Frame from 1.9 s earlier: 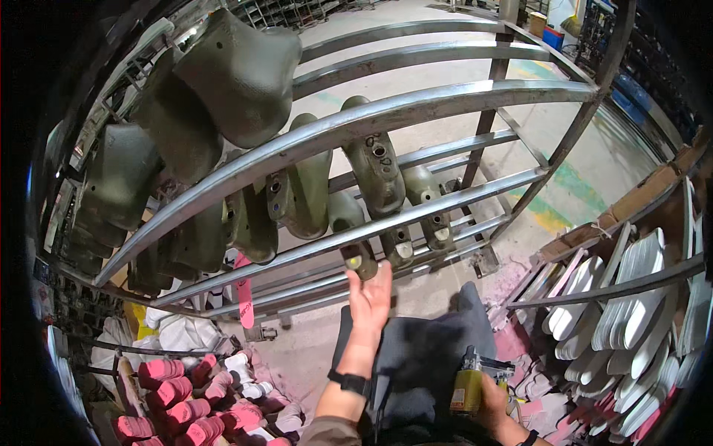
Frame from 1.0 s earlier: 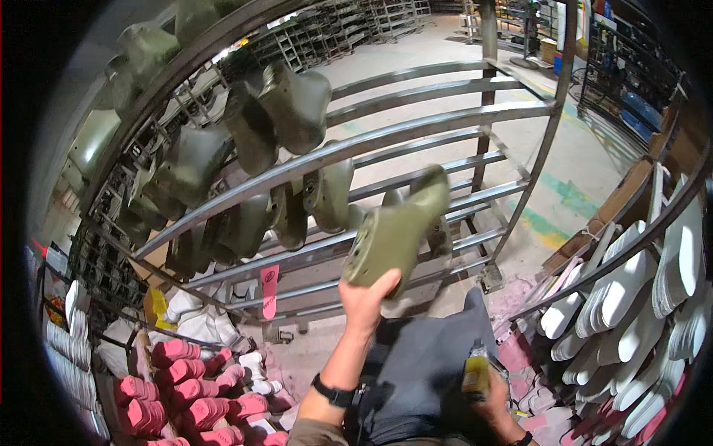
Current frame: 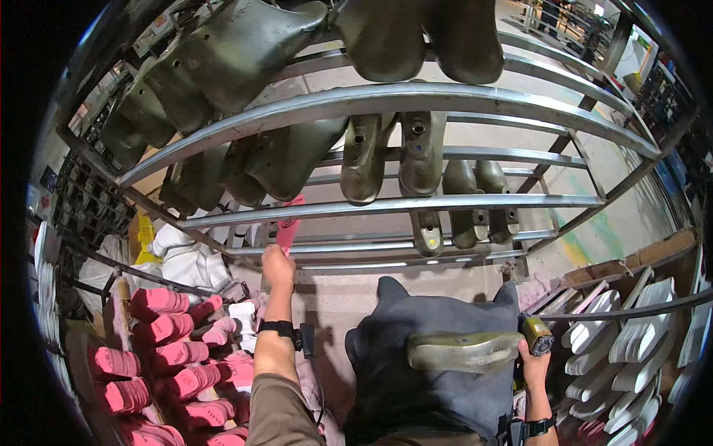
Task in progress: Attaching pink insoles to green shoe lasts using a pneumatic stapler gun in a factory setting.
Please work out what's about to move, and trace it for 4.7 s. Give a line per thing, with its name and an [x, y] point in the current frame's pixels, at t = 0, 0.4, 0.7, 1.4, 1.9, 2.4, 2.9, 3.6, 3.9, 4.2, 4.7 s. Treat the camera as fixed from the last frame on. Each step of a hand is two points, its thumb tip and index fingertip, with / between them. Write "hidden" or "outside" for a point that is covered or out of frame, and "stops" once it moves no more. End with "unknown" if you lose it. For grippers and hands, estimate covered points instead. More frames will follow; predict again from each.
yellow pneumatic stapler gun: [536, 334] [532, 337] [531, 338] [532, 348] [532, 393] [514, 393] [526, 388] [492, 379] [490, 378] [493, 378] [497, 378]
green shoe last: [463, 352] [463, 352] [475, 340] [480, 339] [469, 336] [476, 338] [470, 336] [383, 248] [387, 212] stops
pink insole: [289, 226] [363, 302] [486, 358] [495, 356] [487, 352] [491, 355] [487, 351] [358, 249] hidden hidden hidden
left hand: [289, 259]/[281, 253] [356, 354]/[345, 329] [429, 367]/[446, 346] [429, 369]/[450, 338] [429, 367]/[452, 333] [432, 369]/[454, 336] [428, 359]/[450, 328] [370, 259]/[379, 252] [372, 219]/[393, 219] [426, 269]/[430, 268] [437, 212]/[428, 190]
right hand: [521, 342]/[529, 334] [515, 345]/[524, 339] [516, 347]/[523, 343] [518, 358]/[523, 350] [524, 406]/[533, 382] [505, 412]/[517, 380] [510, 405]/[521, 385] [482, 395]/[501, 368] [483, 392]/[502, 367] [490, 386]/[501, 368] [484, 391]/[504, 368]

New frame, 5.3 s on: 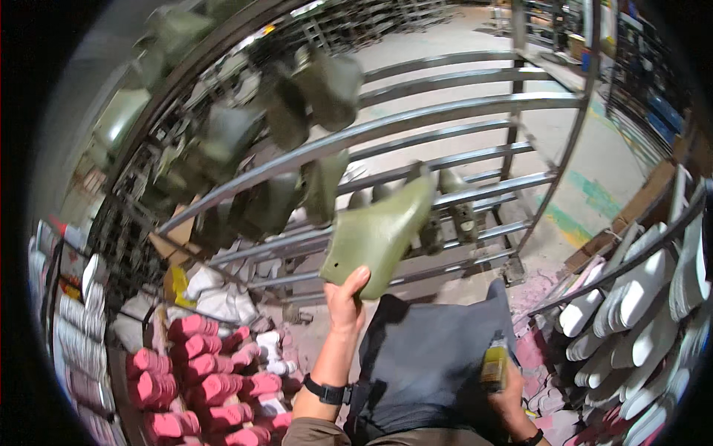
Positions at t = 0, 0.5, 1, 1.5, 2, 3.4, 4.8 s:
yellow pneumatic stapler gun: [495, 366] [541, 330] [530, 311] [534, 311] [533, 312] [519, 330] [524, 341]
green shoe last: [379, 236] [455, 350] [448, 339] [448, 339] [448, 339] [448, 339] [465, 329]
pink insole: hidden hidden hidden outside outside [431, 217] [462, 344]
left hand: [364, 266]/[360, 250] [410, 337]/[417, 336] [204, 400]/[202, 399] [176, 443]/outside outside [407, 245]/[392, 220] [413, 357]/[424, 328]
right hand: [483, 382]/[500, 360] [529, 340]/[538, 330] [522, 319]/[527, 311] [522, 319]/[524, 315] [520, 320]/[525, 313] [503, 339]/[516, 329] [509, 351]/[515, 344]

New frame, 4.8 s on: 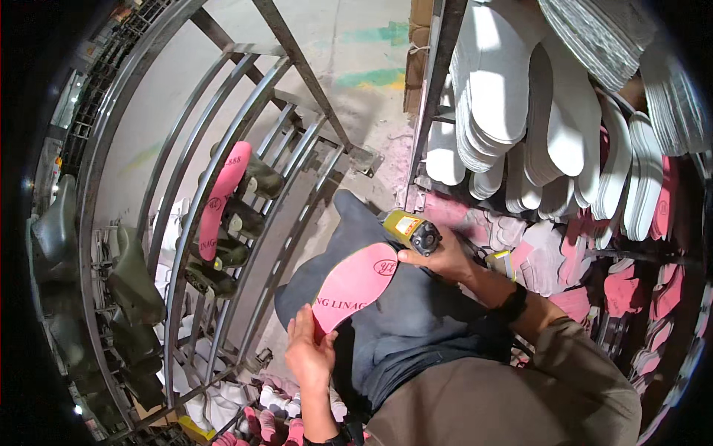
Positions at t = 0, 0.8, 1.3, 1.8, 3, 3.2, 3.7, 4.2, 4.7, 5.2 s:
yellow pneumatic stapler gun: [410, 232] [410, 301] [403, 318] [450, 254] [240, 341] [241, 319] [234, 308] [245, 296] [253, 289] [255, 292]
pink insole: [354, 287] [362, 284] [369, 282] [374, 270] [349, 283] stops
left hand: [330, 335]/[307, 307] [334, 335]/[311, 309] [342, 339]/[317, 314] [347, 326]/[320, 308] [308, 366]/[254, 364] [308, 351]/[262, 349] [309, 377]/[301, 373] outside outside outside
right hand: [402, 257]/[404, 240] [417, 327]/[401, 294] [413, 342]/[392, 307] [448, 291]/[456, 261] [265, 374]/[237, 331] [265, 354]/[242, 315] [256, 341]/[237, 300] [266, 328]/[247, 291] [273, 321]/[252, 282] [274, 321]/[257, 289]

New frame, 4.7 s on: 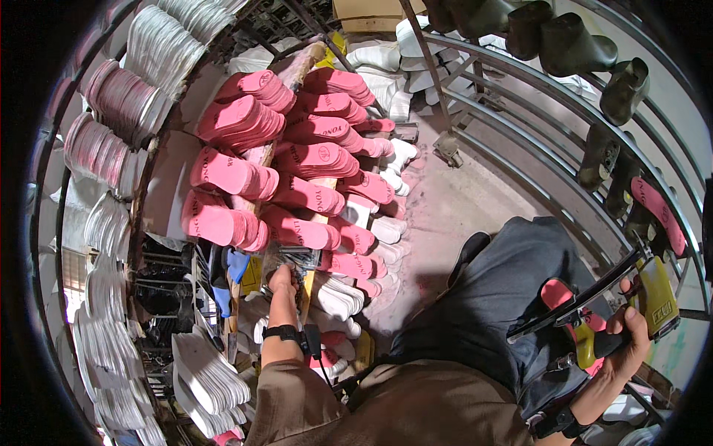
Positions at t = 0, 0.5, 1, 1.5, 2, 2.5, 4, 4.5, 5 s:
yellow pneumatic stapler gun: [653, 297] [651, 298] [673, 353] [663, 377] [659, 376] [652, 389] [604, 381] stops
pink insole: [565, 307] [565, 307] [565, 307] [565, 307] [565, 307] hidden [564, 324] [568, 325] [562, 323]
strip of metal staples: hidden [295, 272] [602, 272] [617, 329] [615, 333] hidden hidden hidden hidden
left hand: [292, 263]/[290, 270] [294, 269]/[298, 271] [575, 277]/[578, 276] [604, 318]/[616, 321] [598, 320]/[610, 321] [625, 357]/[637, 355] [539, 306]/[564, 282] [550, 307]/[577, 287] [543, 308]/[569, 289]
right hand: [632, 308]/[645, 279] [631, 309]/[640, 281] [655, 377]/[663, 327] [643, 404]/[659, 357] [640, 401]/[659, 351] [634, 410]/[652, 370] [593, 373]/[594, 377] stops

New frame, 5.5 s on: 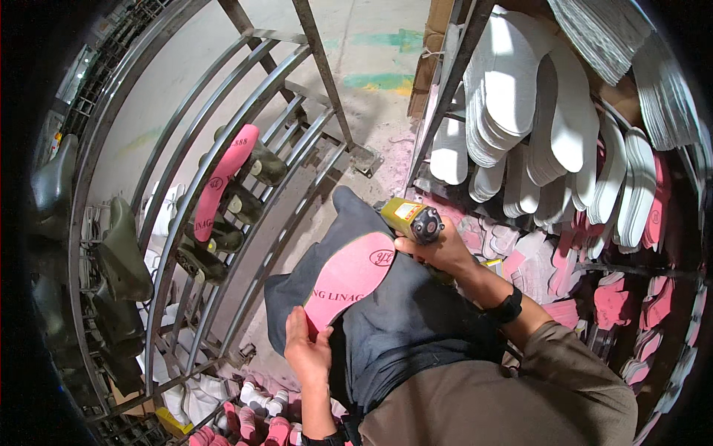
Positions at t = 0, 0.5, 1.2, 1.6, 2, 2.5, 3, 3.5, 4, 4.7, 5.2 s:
yellow pneumatic stapler gun: [410, 220] [428, 298] [414, 296] [420, 269] [401, 277] [400, 287] [396, 281] [404, 268] [435, 210] [410, 185] [409, 186]
green shoe last: [334, 262] [329, 268] [327, 274] [329, 268] [317, 264] [196, 117] stops
green shoe last: [123, 252] [123, 252] [123, 252] [123, 252] [123, 252] [123, 252] [123, 252] [123, 269] [310, 315] [335, 300] [335, 300]
pink insole: [350, 279] [353, 276] [353, 277] [349, 278] [284, 262] hidden hidden hidden hidden hidden hidden
left hand: [324, 332]/[298, 308] [328, 331]/[300, 308] [330, 331]/[302, 309] [334, 327]/[300, 299] [331, 320]/[323, 295] [181, 140]/[220, 111] [178, 256]/[167, 254] [152, 282]/[140, 285] [286, 342]/[298, 325] outside outside
right hand: [398, 246]/[407, 241] [435, 321]/[416, 284] [417, 320]/[401, 285] [425, 297]/[417, 274] [411, 300]/[404, 269] [403, 299]/[393, 276] [400, 307]/[386, 272] [416, 289]/[400, 258] [433, 230]/[440, 216] [400, 203]/[399, 190] [402, 200]/[404, 197]

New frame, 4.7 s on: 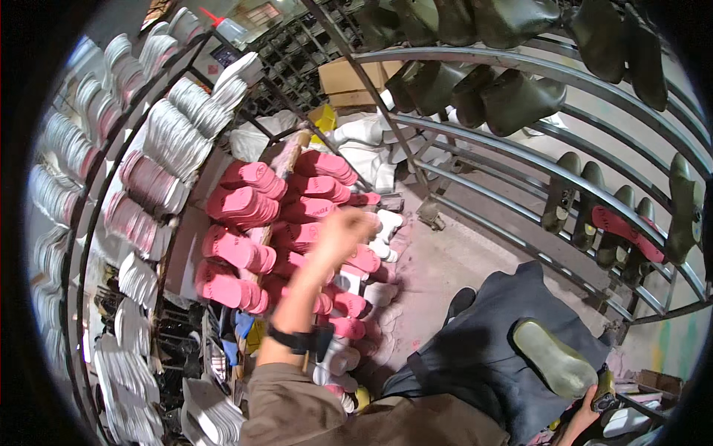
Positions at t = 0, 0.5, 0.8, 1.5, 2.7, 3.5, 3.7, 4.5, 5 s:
yellow pneumatic stapler gun: [605, 391] [603, 389] [603, 389] [598, 391] [593, 397] [587, 400] [588, 396] [550, 427] [549, 426]
green shoe last: [554, 358] [554, 358] [554, 358] [554, 358] [554, 358] [572, 357] [574, 356] [568, 349] [565, 351]
pink insole: hidden [233, 250] [234, 249] [297, 187] [498, 185] [554, 373] stops
pink insole: hidden hidden hidden [320, 177] [515, 172] [529, 185] stops
left hand: [370, 228]/[366, 230] [237, 235]/[220, 251] [233, 236]/[222, 249] [298, 254]/[278, 224] [486, 228]/[478, 208] [514, 354]/[546, 339] [515, 351]/[550, 335] stops
right hand: [594, 386]/[601, 381] [594, 385]/[594, 385] [595, 386]/[594, 386] [587, 388]/[597, 385] [578, 394]/[589, 395] [574, 396]/[576, 397] [575, 395]/[575, 396] [535, 441]/[564, 417] [531, 434]/[559, 414]

